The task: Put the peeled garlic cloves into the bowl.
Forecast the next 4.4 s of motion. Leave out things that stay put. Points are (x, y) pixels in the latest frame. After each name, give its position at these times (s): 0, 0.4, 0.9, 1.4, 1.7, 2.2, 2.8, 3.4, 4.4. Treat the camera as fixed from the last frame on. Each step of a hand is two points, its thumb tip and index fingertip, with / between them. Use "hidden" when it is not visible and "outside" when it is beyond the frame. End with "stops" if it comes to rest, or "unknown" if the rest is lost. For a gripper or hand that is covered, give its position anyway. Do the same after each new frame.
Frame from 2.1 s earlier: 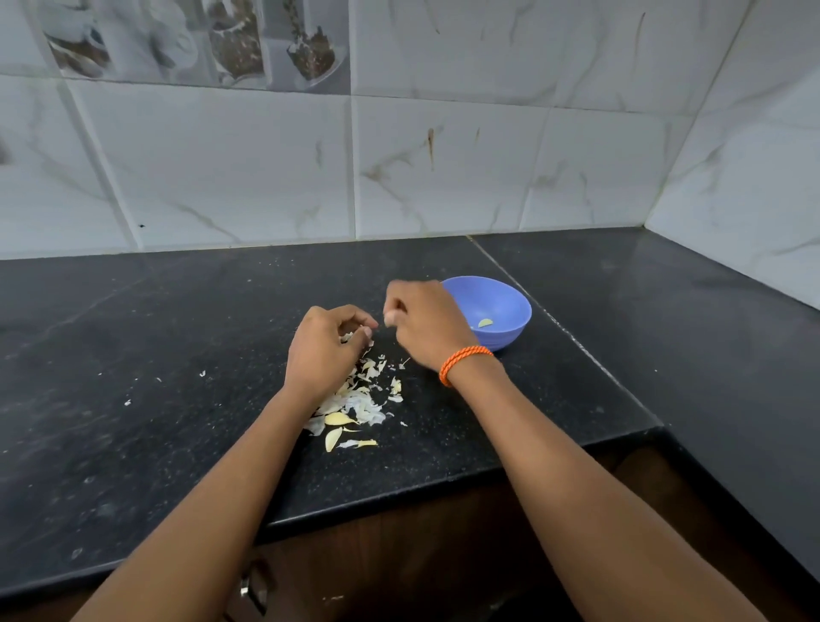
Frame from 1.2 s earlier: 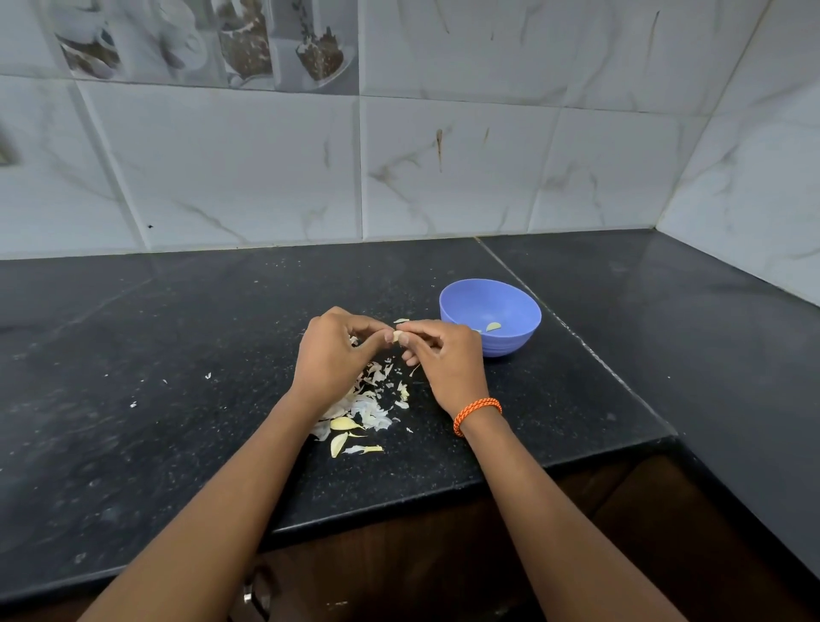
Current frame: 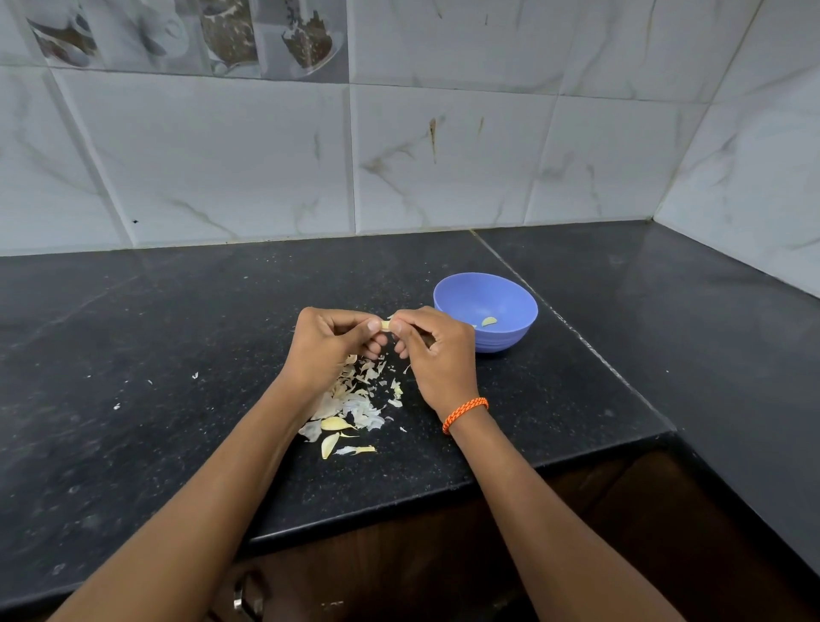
left hand: (375, 323)/(384, 326) (376, 319)/(384, 319) (387, 331)/(388, 318) (376, 328)/(380, 321) (378, 327)/(377, 329) (373, 329)/(387, 323) (391, 335)/(386, 301) (384, 338)/(378, 313) (373, 326)/(379, 291)
right hand: (401, 319)/(394, 326) (406, 314)/(398, 319) (394, 322)/(394, 318) (395, 326)/(391, 303) (391, 332)/(390, 318) (399, 328)/(400, 317) (402, 322)/(403, 327) (394, 330)/(395, 331) (401, 326)/(400, 310)

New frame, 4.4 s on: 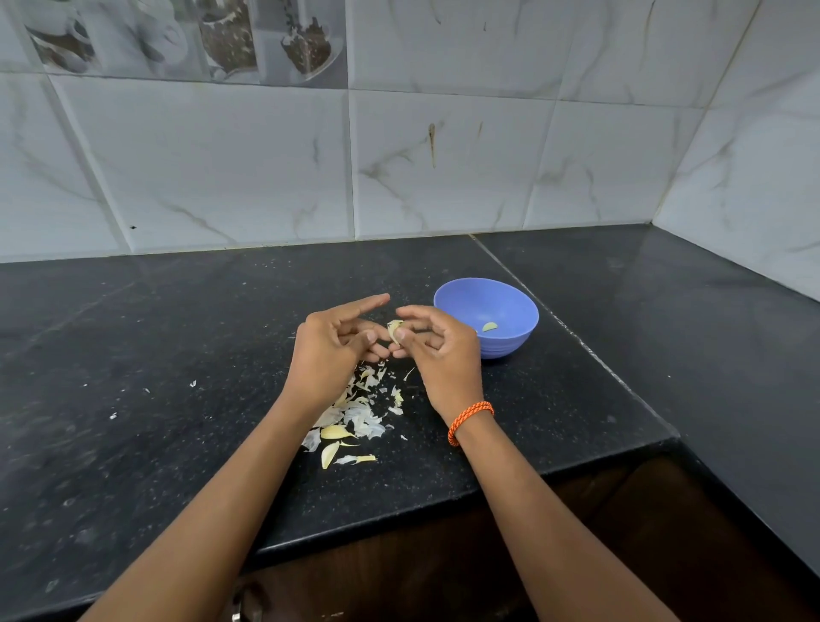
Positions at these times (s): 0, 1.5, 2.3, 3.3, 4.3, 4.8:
left hand: (374, 332)/(380, 297) (385, 338)/(382, 304) (391, 335)/(387, 305) (391, 341)/(391, 326) (388, 329)/(383, 331) (381, 333)/(385, 327)
right hand: (402, 332)/(401, 316) (396, 344)/(393, 331) (408, 333)/(401, 330) stops

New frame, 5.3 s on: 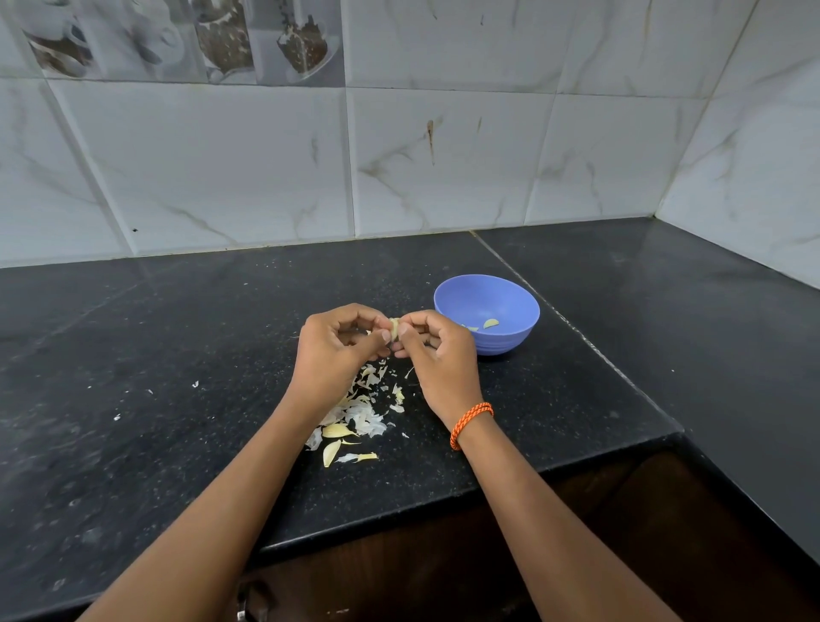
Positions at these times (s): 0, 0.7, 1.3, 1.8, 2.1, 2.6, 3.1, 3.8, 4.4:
pale garlic clove: (395, 328) (386, 324) (391, 324) (393, 328) (389, 333) (387, 340) (378, 337) (386, 332) (387, 326)
left hand: (386, 333)/(388, 327) (380, 325)/(388, 328) (379, 326)/(390, 329) (385, 328)/(389, 332) (388, 328)/(390, 335) (385, 325)/(390, 331) (372, 319)/(380, 312) (377, 315)/(387, 313) (381, 323)/(386, 328)
right hand: (406, 327)/(401, 327) (396, 330)/(396, 328) (404, 326)/(400, 319) (404, 330)/(399, 322) (396, 333)/(394, 325) (398, 337)/(393, 324) (392, 339)/(390, 323) (388, 336)/(396, 326) (394, 331)/(394, 320)

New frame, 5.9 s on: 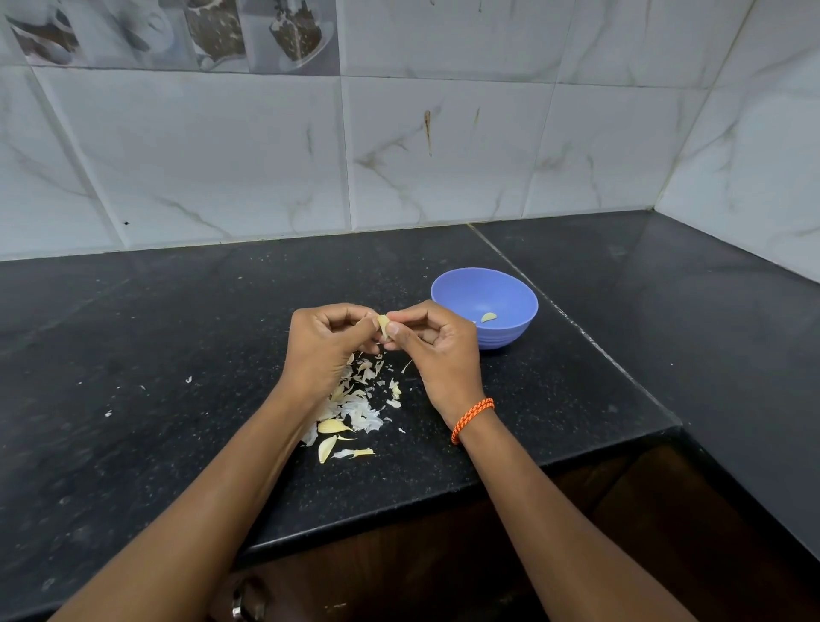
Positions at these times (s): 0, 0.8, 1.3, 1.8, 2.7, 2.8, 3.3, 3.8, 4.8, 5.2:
pale garlic clove: (383, 326) (386, 323) (390, 326) (403, 340) (392, 333) (392, 334) (392, 330) (390, 327) (397, 329) (408, 329)
left hand: (375, 320)/(380, 325) (386, 322)/(389, 326) (364, 321)/(383, 334) (384, 346)/(382, 338) (390, 339)/(391, 340) (391, 342)/(390, 343) (387, 335)/(386, 336) (387, 336)/(387, 341) (386, 336)/(386, 339) (376, 332)/(387, 322)
right hand: (393, 327)/(394, 320) (393, 328)/(393, 324) (399, 328)/(391, 319) (407, 341)/(398, 341) (404, 329)/(399, 331) (405, 329)/(399, 331) (398, 338)/(400, 332) (398, 330)/(403, 330) (393, 336)/(400, 312) (412, 338)/(398, 325)

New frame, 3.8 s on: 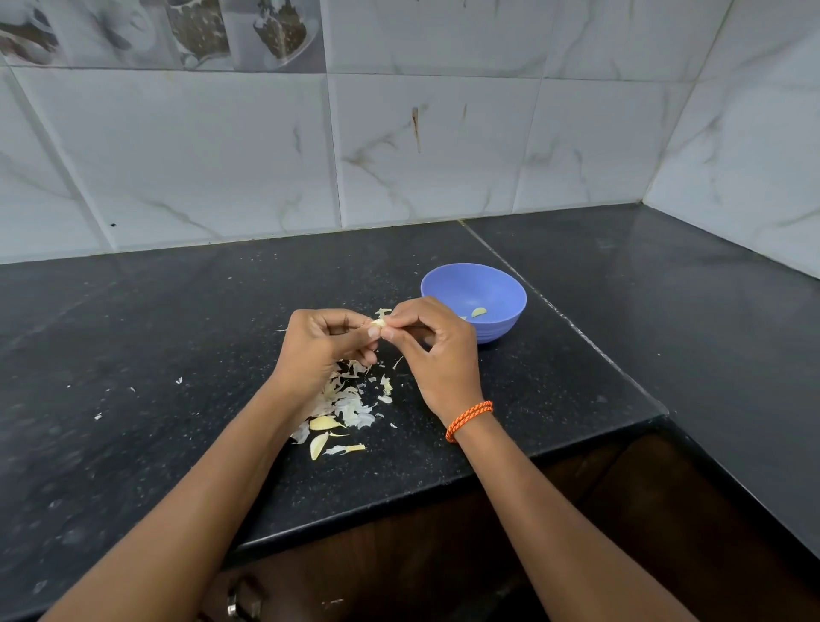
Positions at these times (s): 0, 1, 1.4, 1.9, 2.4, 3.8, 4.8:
pale garlic clove: (379, 323) (387, 325) (397, 325) (420, 280) hidden hidden hidden
left hand: (377, 332)/(377, 337) (376, 333)/(376, 335) (366, 328)/(377, 319) (361, 336)/(364, 339) (371, 326)/(354, 339) (308, 322)/(337, 321) (307, 317)/(330, 316)
right hand: (387, 326)/(393, 326) (383, 332)/(390, 308) (402, 334)/(388, 321) (427, 281)/(427, 285) (474, 275)/(474, 300) (342, 352)/(339, 354) (342, 332)/(328, 339)

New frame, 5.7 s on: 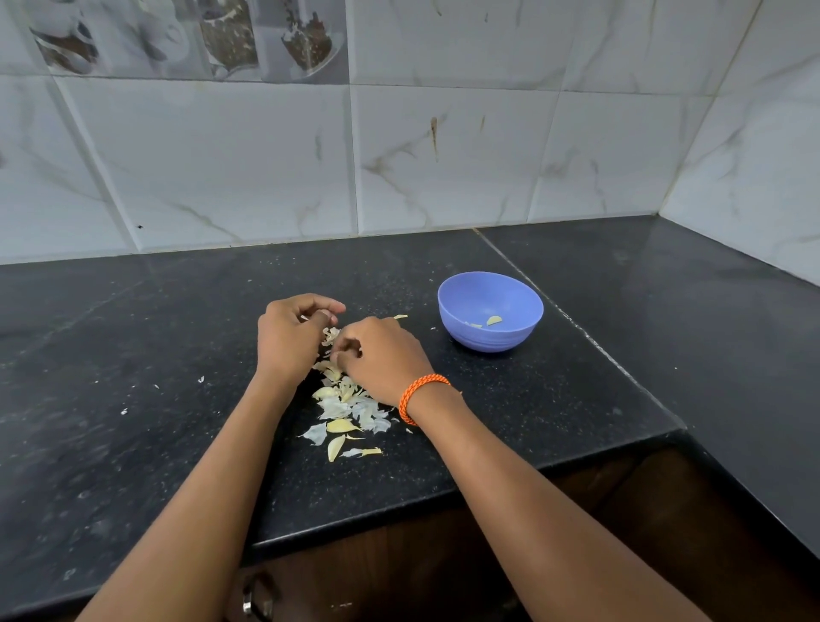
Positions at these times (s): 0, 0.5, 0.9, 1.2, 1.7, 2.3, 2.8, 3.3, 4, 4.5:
left hand: (320, 315)/(341, 310) (328, 317)/(350, 313) (389, 335)/(394, 329) (377, 333)/(380, 329) (361, 317)/(366, 314) (357, 316)/(363, 313) (380, 329)/(379, 328) (384, 333)/(386, 324) (386, 327)/(393, 320) (380, 328)/(390, 329)
right hand: (337, 353)/(334, 360) (349, 338)/(355, 339) (402, 326)/(396, 323) (407, 324)/(392, 320) (391, 366)/(391, 366) (380, 335)/(375, 328) (391, 323)/(380, 319) (396, 332)/(393, 324) (405, 323)/(407, 335) (401, 331)/(401, 338)

